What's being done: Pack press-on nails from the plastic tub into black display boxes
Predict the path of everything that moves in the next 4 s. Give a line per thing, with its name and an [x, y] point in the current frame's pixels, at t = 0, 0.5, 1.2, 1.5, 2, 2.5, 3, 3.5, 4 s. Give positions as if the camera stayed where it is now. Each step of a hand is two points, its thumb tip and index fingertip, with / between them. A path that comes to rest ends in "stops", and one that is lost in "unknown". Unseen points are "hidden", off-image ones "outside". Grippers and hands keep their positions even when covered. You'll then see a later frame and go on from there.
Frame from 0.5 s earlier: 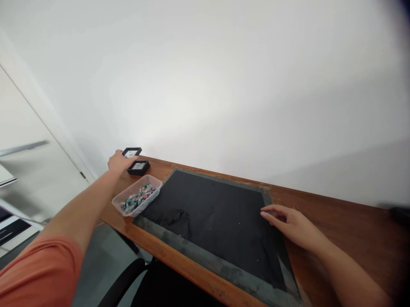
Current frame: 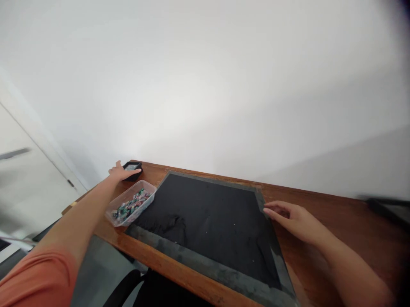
black hinged display box: hidden outside [396, 240] [288, 209] [270, 194] [244, 195] [251, 207] [260, 204] [259, 206]
right hand: [264, 209]/[264, 207] outside [301, 207]/[334, 194] [257, 209]/[280, 187] [260, 200]/[288, 190] [243, 200]/[242, 197] [264, 228]/[245, 197] [273, 217]/[253, 195] [256, 207]/[251, 214]

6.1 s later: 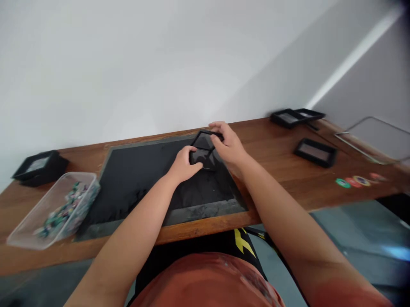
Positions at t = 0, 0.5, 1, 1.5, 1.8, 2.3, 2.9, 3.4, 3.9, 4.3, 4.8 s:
black hinged display box: [204, 151] [204, 153] [199, 156] [199, 158] [197, 160] [192, 167] stops
left hand: [199, 164]/[197, 151] [202, 166]/[195, 152] [79, 184]/[85, 181] [73, 190]/[77, 190] [74, 176]/[87, 167] [180, 164]/[185, 159] [180, 167]/[184, 164] [179, 168]/[183, 162] [182, 170]/[180, 175] stops
right hand: [212, 137]/[208, 126] [207, 136]/[204, 133] [202, 142]/[200, 139] [202, 143]/[201, 139] [201, 144]/[198, 140] [193, 151]/[190, 147] [191, 152]/[190, 148] [191, 152]/[191, 151] [191, 152]/[191, 154] stops

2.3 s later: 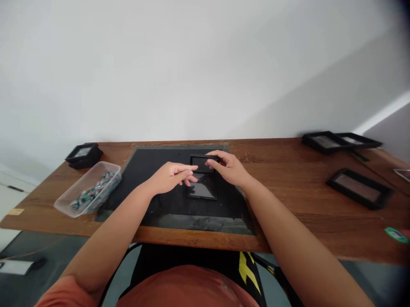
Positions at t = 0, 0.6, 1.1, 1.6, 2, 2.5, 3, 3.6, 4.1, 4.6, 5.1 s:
black hinged display box: [203, 177] [201, 177] [201, 177] [200, 177] [201, 178] [202, 177] [203, 177] [205, 178] [205, 185] [204, 181] [207, 181]
small press-on nail: hidden [192, 178] [191, 179] [192, 178] [190, 181] [192, 182] [195, 187] [194, 190] [200, 192] [201, 184] [201, 184]
left hand: [192, 172]/[198, 168] [192, 174]/[196, 173] [191, 175]/[195, 170] [193, 177]/[190, 182] [192, 179]/[187, 185] [194, 180]/[190, 184] [194, 189]/[194, 185] [195, 193]/[191, 188] [200, 195]/[200, 188] [199, 188]/[196, 185] [201, 188]/[201, 183]
right hand: [207, 161]/[204, 157] [204, 162]/[205, 158] [204, 162]/[204, 161] [204, 162]/[204, 164] [205, 161]/[205, 165] [206, 163]/[203, 165] [207, 162]/[203, 163] [206, 161]/[202, 161] [204, 165]/[200, 167] stops

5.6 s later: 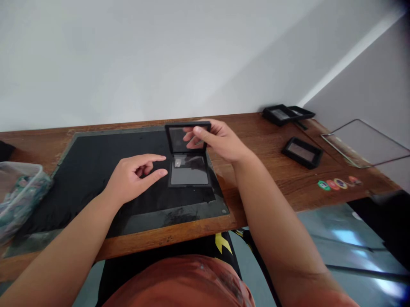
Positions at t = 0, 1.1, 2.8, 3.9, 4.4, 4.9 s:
black hinged display box: [188, 155] [194, 147] [182, 155] [184, 149] stops
small press-on nail: hidden hidden [5, 190] [173, 155] [170, 167] [181, 156]
left hand: [164, 172]/[164, 161] [174, 170]/[176, 169] outside/[1, 194] [167, 151]/[165, 139] [175, 169]/[173, 159] [170, 164]/[167, 157]
right hand: [192, 130]/[185, 132] [197, 129]/[195, 129] [184, 139]/[185, 134] [172, 161]/[172, 143] [170, 180]/[163, 169] [179, 160]/[179, 152]

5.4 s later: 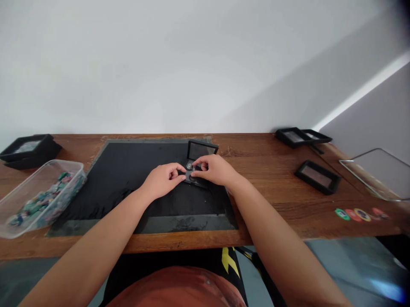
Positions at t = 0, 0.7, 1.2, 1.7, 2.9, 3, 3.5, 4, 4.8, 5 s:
right hand: [192, 174]/[193, 168] [190, 171]/[194, 168] [193, 166]/[197, 163] [195, 163]/[198, 162] [186, 174]/[182, 164] [185, 175]/[181, 167] [187, 177]/[183, 169] [186, 177]/[186, 171] [186, 171]/[181, 169] [187, 166]/[185, 165]

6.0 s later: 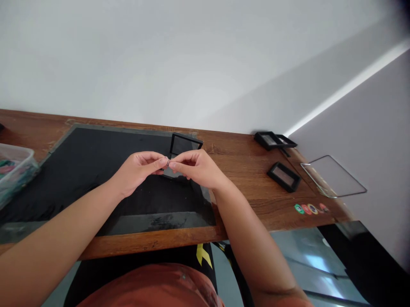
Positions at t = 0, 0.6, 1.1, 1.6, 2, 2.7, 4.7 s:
black hinged display box: [183, 153] [183, 153] [183, 153] [181, 157] [176, 162] stops
small press-on nail: hidden hidden [171, 161] [171, 161] [171, 161] [168, 168] [166, 169]
small press-on nail: [168, 163] [167, 168] [179, 168] [179, 165] [175, 168] [176, 168] hidden
left hand: [169, 160]/[168, 163] [170, 164]/[165, 172] [168, 167]/[164, 164] [166, 170]/[163, 155] [167, 180]/[162, 165] [170, 171]/[167, 168] [6, 182]/[3, 180]
right hand: [167, 165]/[169, 170] [163, 177]/[166, 164] [178, 174]/[180, 168] [177, 170]/[181, 164] [174, 174]/[177, 167] [175, 173]/[177, 167] [176, 167]/[179, 162]

